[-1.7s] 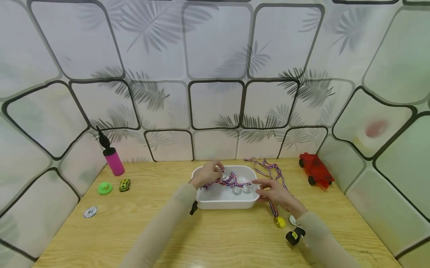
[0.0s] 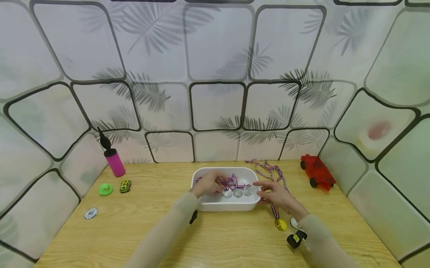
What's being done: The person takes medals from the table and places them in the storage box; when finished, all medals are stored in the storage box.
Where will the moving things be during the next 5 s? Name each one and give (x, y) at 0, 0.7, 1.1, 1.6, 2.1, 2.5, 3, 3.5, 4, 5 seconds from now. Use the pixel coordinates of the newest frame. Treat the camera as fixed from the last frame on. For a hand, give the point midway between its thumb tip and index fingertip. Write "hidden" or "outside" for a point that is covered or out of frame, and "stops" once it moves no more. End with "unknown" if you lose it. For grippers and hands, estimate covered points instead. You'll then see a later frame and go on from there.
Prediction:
gold medal with striped ribbon: (282, 225) (282, 225) (282, 225) (282, 225) (282, 225) (282, 225) (280, 224) (278, 223) (273, 214) (278, 177)
left hand: (225, 186) (213, 175) (202, 178) (194, 183) stops
right hand: (255, 188) (259, 187) (270, 190) (280, 194) (282, 202) (282, 215) (279, 223) (276, 222) (272, 213) (276, 178)

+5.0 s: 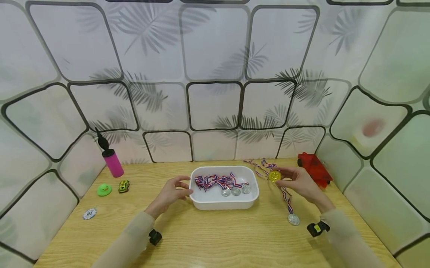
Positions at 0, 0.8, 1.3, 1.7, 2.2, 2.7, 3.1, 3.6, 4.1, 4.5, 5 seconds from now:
gold medal with striped ribbon: (275, 176) (275, 164) (278, 150) (277, 149) (277, 143) (275, 125) (272, 112) (254, 114) (239, 132) (225, 139) (210, 149)
right hand: (273, 176) (275, 164) (277, 151) (277, 148) (277, 142) (274, 126) (271, 113) (254, 115) (238, 133) (224, 140) (210, 149)

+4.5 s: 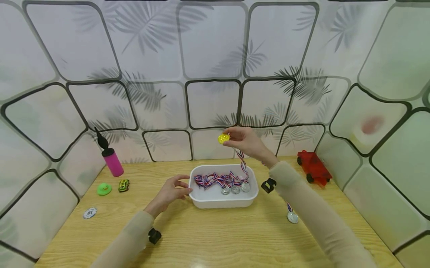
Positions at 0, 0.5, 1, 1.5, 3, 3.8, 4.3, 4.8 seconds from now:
gold medal with striped ribbon: (224, 138) (209, 148) (203, 160) (202, 169) (198, 189) stops
right hand: (222, 139) (208, 149) (202, 160) (201, 169) (200, 186) (201, 182) (209, 176) (229, 176)

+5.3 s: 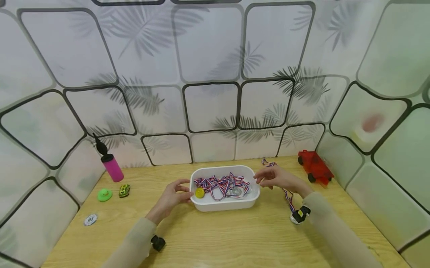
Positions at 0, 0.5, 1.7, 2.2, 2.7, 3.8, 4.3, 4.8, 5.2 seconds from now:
silver medal with striped ribbon: (294, 220) (294, 220) (295, 218) (293, 216) (289, 211) (280, 164) (276, 153) (271, 140) (264, 132)
right hand: (256, 181) (275, 188) (294, 218) (291, 215) (285, 208) (280, 164) (275, 152) (270, 140) (263, 133)

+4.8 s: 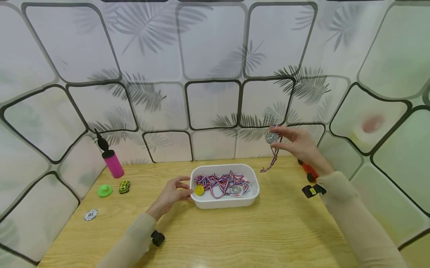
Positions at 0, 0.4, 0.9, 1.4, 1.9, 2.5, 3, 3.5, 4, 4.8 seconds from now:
silver medal with striped ribbon: (272, 138) (265, 130) (246, 140) (234, 149) (221, 160) (219, 164) (215, 173) (212, 186) (214, 187) (214, 190)
right hand: (271, 138) (263, 130) (245, 140) (232, 149) (221, 161) (218, 165) (214, 174) (209, 183) (213, 185) (212, 187)

